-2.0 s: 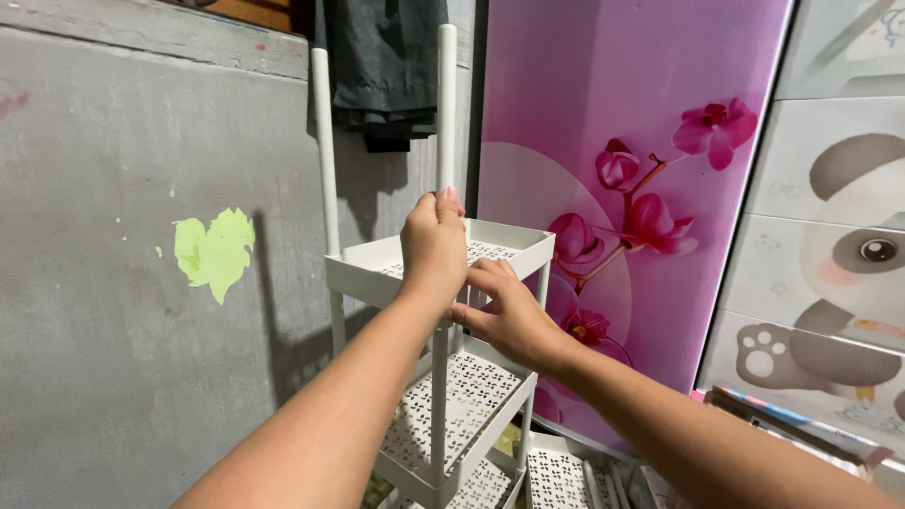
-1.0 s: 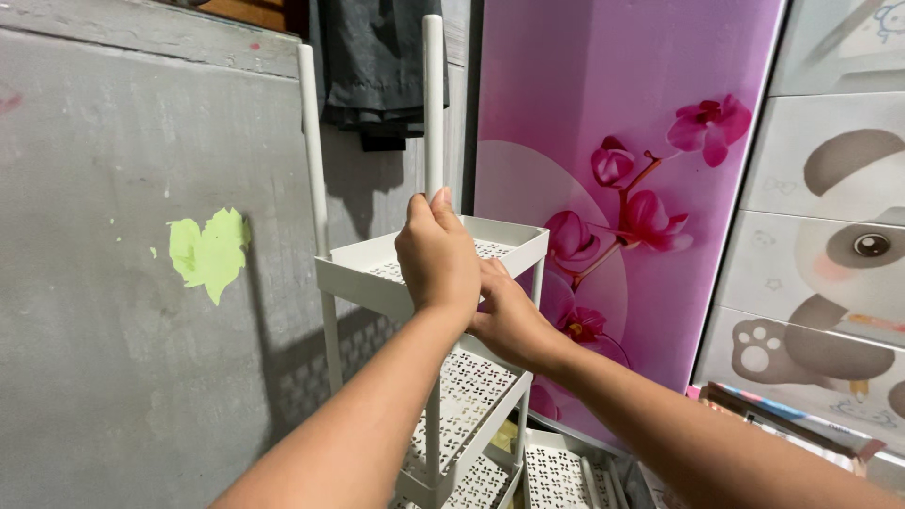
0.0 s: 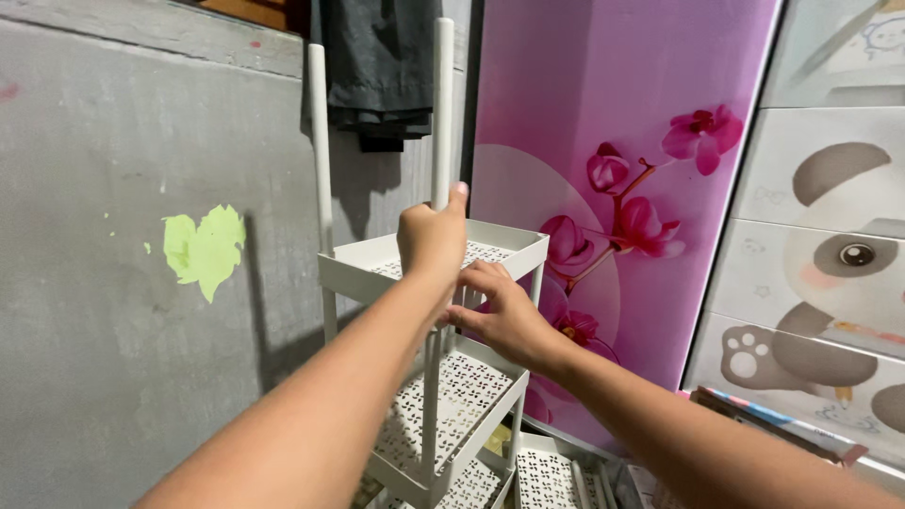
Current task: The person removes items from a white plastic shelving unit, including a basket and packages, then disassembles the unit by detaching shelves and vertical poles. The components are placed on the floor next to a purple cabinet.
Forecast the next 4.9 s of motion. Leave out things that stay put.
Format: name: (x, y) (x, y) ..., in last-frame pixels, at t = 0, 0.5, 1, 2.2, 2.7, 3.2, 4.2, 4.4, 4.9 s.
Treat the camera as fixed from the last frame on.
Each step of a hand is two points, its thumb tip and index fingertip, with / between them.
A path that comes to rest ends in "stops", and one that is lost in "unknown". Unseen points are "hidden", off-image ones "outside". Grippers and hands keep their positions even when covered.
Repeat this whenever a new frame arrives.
left hand: (461, 185)/(458, 226) (444, 199)/(466, 218) (452, 203)/(464, 222) (442, 330)/(412, 279) (444, 330)/(417, 276) (446, 334)/(409, 272) (445, 329)/(399, 268) (443, 326)/(406, 263) (450, 333)/(399, 265)
right hand: (444, 315)/(444, 285) (448, 319)/(454, 296) (451, 316)/(457, 294) (415, 201)/(445, 225) (431, 207)/(429, 227) (415, 204)/(460, 229) (411, 214)/(441, 232) (429, 218)/(432, 218) (413, 201)/(441, 230)

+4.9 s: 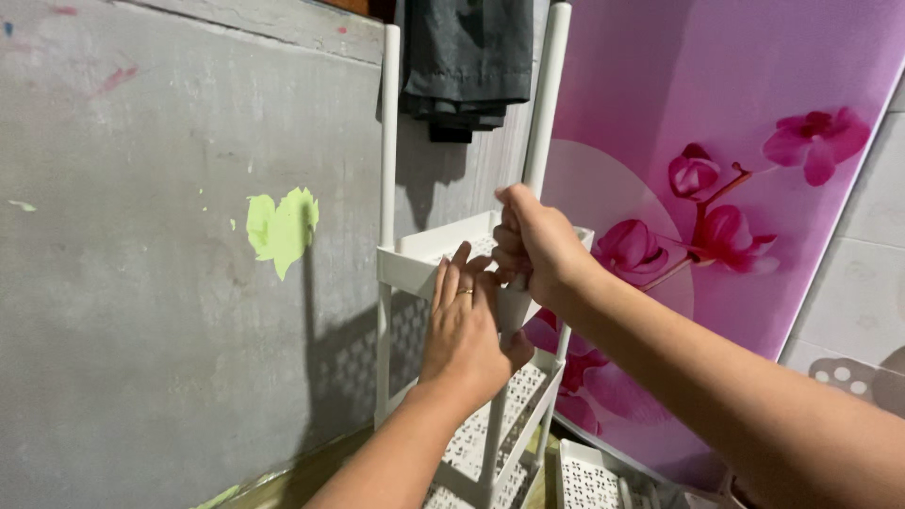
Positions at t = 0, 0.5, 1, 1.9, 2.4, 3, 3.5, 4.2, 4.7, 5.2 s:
white plastic pole: (537, 147) (531, 146) (535, 150) (526, 148) (534, 147) (533, 147) (539, 158) (516, 145) (545, 148) (536, 153)
left hand: (528, 335)/(480, 260) (509, 322)/(485, 264) (513, 334)/(489, 271) (512, 330)/(483, 273) (516, 339)/(480, 275) (515, 239)/(507, 232) (546, 217)/(544, 227) (545, 145)/(534, 199) (532, 181)/(553, 199) (532, 200)/(544, 216)
right hand: (500, 194)/(529, 227) (503, 211)/(504, 220) (505, 206)/(516, 229) (496, 226)/(499, 223) (502, 200)/(533, 226) (527, 305)/(522, 294) (526, 316)/(519, 292) (514, 312)/(508, 281) (527, 312)/(527, 297) (520, 316)/(518, 293)

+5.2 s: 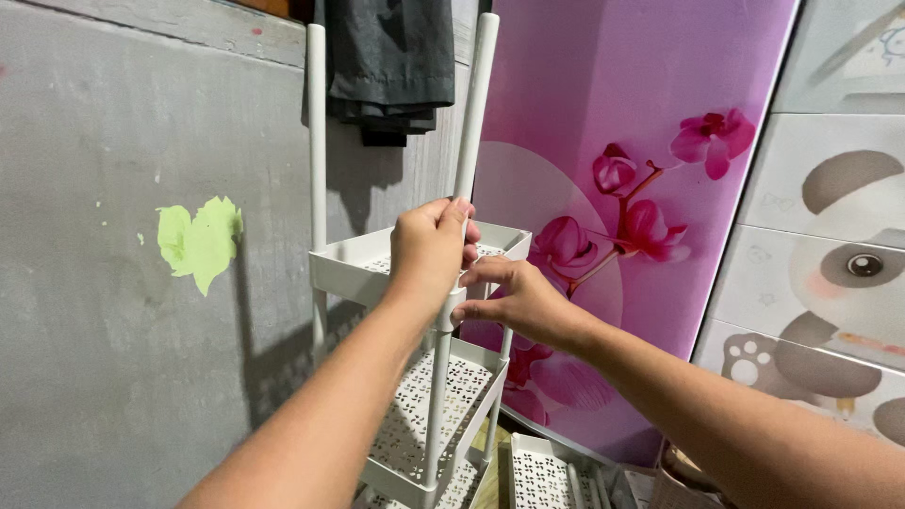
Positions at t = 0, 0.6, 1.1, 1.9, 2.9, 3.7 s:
white plastic pole: (467, 154) (464, 145) (448, 144) (457, 146) stops
left hand: (465, 200)/(478, 216) (464, 195)/(477, 219) (450, 326)/(415, 277) (454, 328)/(408, 259) (457, 332)/(408, 266) (446, 331)/(417, 277)
right hand: (458, 317)/(456, 294) (461, 311)/(456, 289) (435, 231)/(429, 234) (419, 203)/(457, 231) (423, 203)/(465, 235) (433, 205)/(458, 231)

